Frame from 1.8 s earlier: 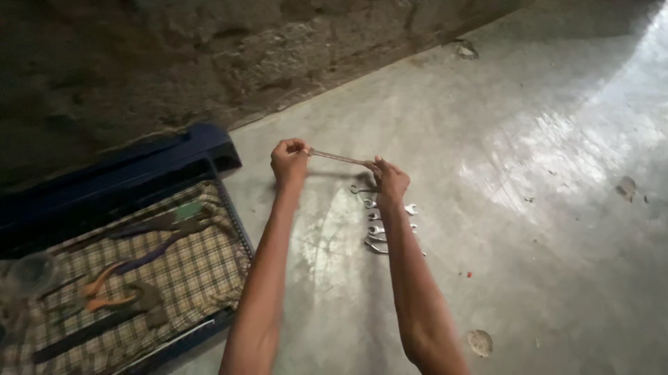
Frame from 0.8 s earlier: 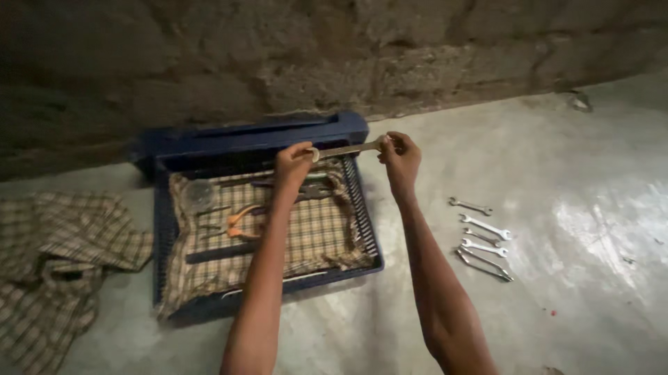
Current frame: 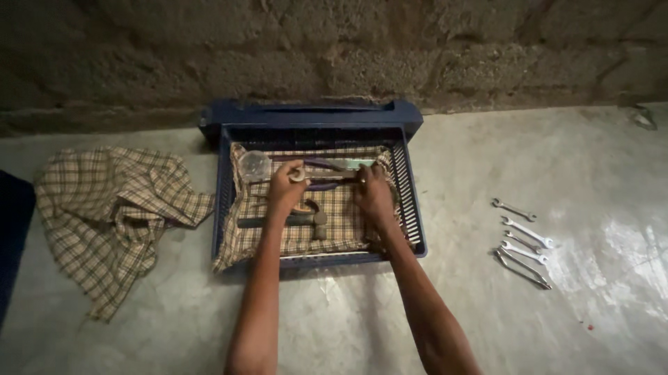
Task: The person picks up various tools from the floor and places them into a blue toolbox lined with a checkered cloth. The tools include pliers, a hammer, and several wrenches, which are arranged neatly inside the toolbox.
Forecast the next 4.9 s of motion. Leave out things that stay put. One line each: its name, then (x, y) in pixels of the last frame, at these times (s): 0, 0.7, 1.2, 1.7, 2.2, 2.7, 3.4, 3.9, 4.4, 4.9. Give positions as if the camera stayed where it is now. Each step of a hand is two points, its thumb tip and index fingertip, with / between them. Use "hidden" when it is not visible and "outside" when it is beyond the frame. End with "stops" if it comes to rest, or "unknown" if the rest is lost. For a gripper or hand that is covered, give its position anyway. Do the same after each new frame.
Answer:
large steel wrench: (330, 178) (341, 194) (341, 195) (343, 196) (343, 195) (346, 194) (351, 196) stops
orange-handled pliers: (293, 207) (293, 207) (293, 207) (293, 207) (293, 207) (293, 207) (284, 196) (282, 195) (279, 191) (280, 187)
left hand: (309, 179)/(302, 162) (322, 192)/(312, 182) (327, 196)/(312, 186) (323, 196)/(306, 177) (318, 196)/(309, 175) (286, 196)/(283, 181) (279, 205)/(286, 181) (278, 205)/(281, 184) (272, 205)/(273, 180) (263, 206)/(252, 181)
right hand: (359, 188)/(362, 168) (366, 196)/(373, 179) (367, 195)/(374, 183) (370, 194)/(369, 186) (368, 198)/(369, 199) (362, 199)/(371, 191) (355, 198)/(363, 184) (358, 192)/(364, 183) (315, 209)/(314, 192) (290, 202)/(291, 169)

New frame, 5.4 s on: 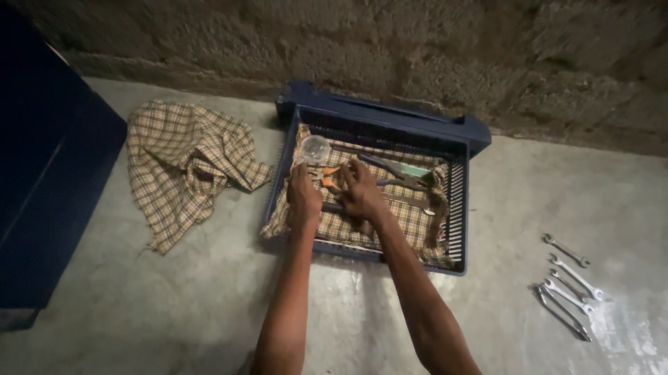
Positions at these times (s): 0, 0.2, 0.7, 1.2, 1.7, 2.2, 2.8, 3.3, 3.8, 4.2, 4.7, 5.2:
left hand: (311, 185)/(304, 162) (309, 179)/(307, 163) (309, 187)/(308, 169) (311, 188)/(304, 162) (311, 181)/(302, 156) (309, 177)/(307, 165) (306, 180)/(299, 170) (302, 176)/(302, 171) (308, 179)/(303, 173) (312, 175)/(299, 153) (308, 178)/(303, 178) (308, 174)/(308, 172)
right hand: (339, 197)/(343, 165) (340, 196)/(342, 164) (343, 188)/(353, 163) (343, 189)/(358, 163) (346, 189)/(356, 169) (345, 188)/(357, 167) (345, 194)/(354, 165) (346, 189)/(357, 166) (347, 186)/(357, 167) (343, 192)/(353, 167) (337, 191)/(342, 166) (352, 200)/(355, 177)

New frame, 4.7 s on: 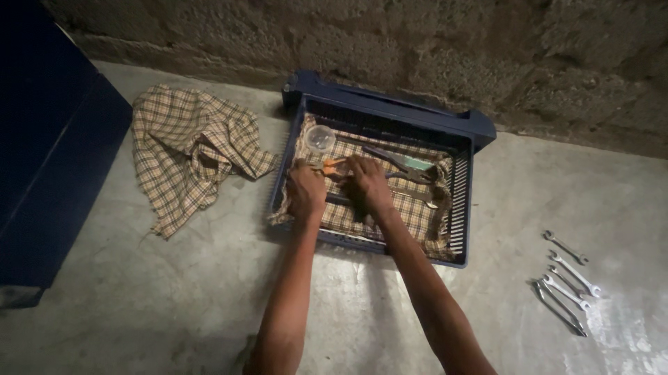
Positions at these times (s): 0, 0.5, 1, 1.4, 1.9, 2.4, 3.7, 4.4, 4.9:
orange-handled pliers: (330, 168) (331, 171) (330, 169) (330, 170) (330, 172) (331, 167) (356, 160) (349, 167) (348, 170)
left hand: (314, 170)/(309, 170) (315, 167)/(314, 164) (314, 172)/(316, 169) (313, 170)/(311, 167) (315, 168)/(308, 159) (315, 170)/(304, 157) (345, 147)/(345, 144) (342, 169)/(338, 159) (341, 176)/(338, 163)
right hand: (343, 184)/(349, 159) (356, 194)/(360, 171) (359, 188)/(365, 179) (356, 186)/(361, 171) (340, 191)/(344, 166) (347, 178)/(347, 165) (370, 161)/(370, 150) (366, 166)/(366, 149) (375, 170)/(377, 167)

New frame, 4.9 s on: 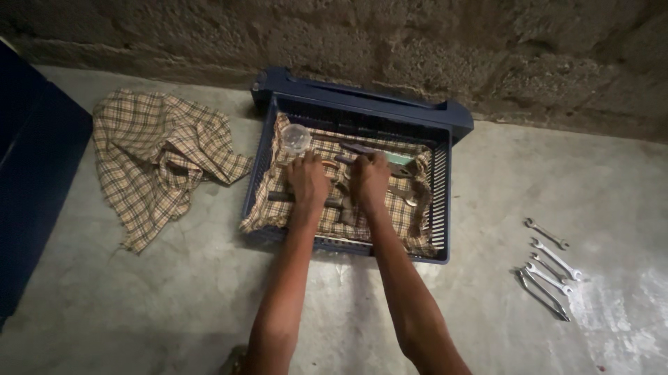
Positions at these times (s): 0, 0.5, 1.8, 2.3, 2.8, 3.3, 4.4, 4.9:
large steel wrench: (390, 191) (390, 191) (381, 191) (379, 192) (383, 194) (382, 193) (373, 194) (368, 188)
orange-handled pliers: (327, 168) (327, 168) (311, 170) (311, 170) (311, 170) (311, 170) (321, 172) (312, 171)
left hand: (321, 174)/(317, 160) (322, 180)/(315, 154) (348, 189)/(351, 175) (356, 199)/(347, 192) (354, 196)/(350, 181) (354, 190)/(347, 165) (317, 170)/(316, 168) (326, 211)/(329, 192)
right hand: (355, 166)/(358, 163) (361, 167)/(368, 155) (366, 179)/(371, 161) (373, 187)/(376, 176) (364, 190)/(377, 180) (388, 179)/(392, 165) (386, 193)/(384, 178) (370, 193)/(376, 182)

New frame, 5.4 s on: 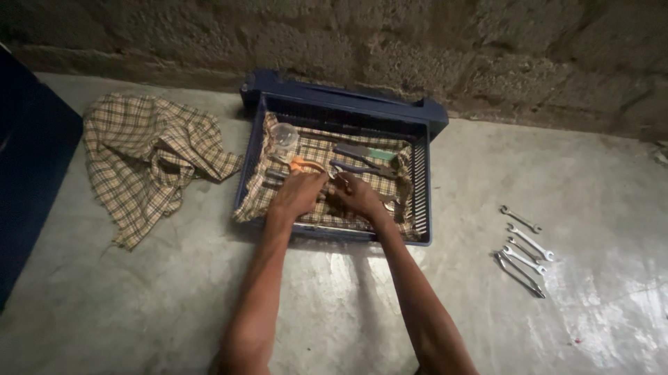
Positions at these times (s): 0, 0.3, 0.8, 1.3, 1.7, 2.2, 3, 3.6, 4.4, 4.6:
orange-handled pliers: (297, 166) (297, 166) (303, 168) (298, 167) (299, 171) (314, 165) (341, 175) stops
black-handled hammer: (294, 182) (312, 168) (337, 173) (338, 174) (336, 172) (355, 163) (367, 153) (304, 159) (292, 164) (288, 166)
left hand: (310, 193)/(322, 179) (314, 186)/(332, 172) (298, 184)/(296, 157) (291, 174)/(284, 160) (302, 182)/(292, 164) (320, 167)/(308, 166) (342, 174)/(331, 181) (278, 175)/(277, 184) (281, 193)/(272, 183) (286, 184)/(273, 177)
right hand: (333, 188)/(337, 172) (344, 183)/(350, 172) (361, 186)/(363, 190) (358, 182)/(367, 182) (332, 194)/(348, 168) (347, 183)/(369, 159) (355, 172)/(374, 153) (299, 173)/(316, 151) (288, 181)/(303, 160) (284, 186)/(297, 164)

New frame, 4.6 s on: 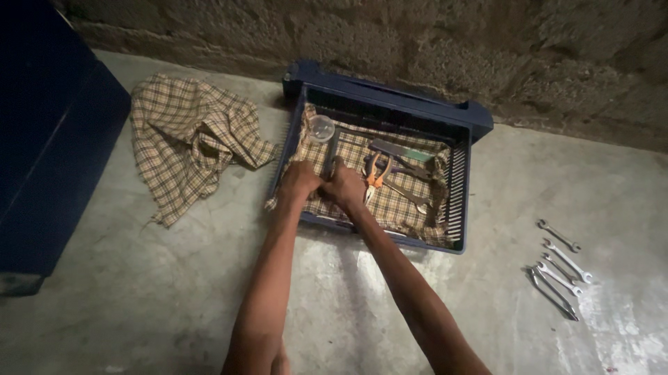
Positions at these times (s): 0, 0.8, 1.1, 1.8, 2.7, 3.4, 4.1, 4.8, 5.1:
orange-handled pliers: (375, 180) (375, 180) (375, 180) (375, 180) (374, 176) (380, 180) (363, 161) (354, 162) (354, 161)
left hand: (322, 183)/(310, 174) (328, 175)/(318, 167) (328, 175)/(320, 168) (305, 156)/(307, 131) (316, 160)/(316, 151) (380, 188)/(371, 183) (365, 172)/(355, 163) (353, 173)/(343, 171) (351, 171)/(338, 147)
right hand: (321, 184)/(335, 164) (352, 151)/(352, 139) (359, 149)/(362, 138) (313, 162)/(314, 170) (368, 150)/(365, 147) (385, 189)/(394, 184) (392, 187)/(397, 183) stops

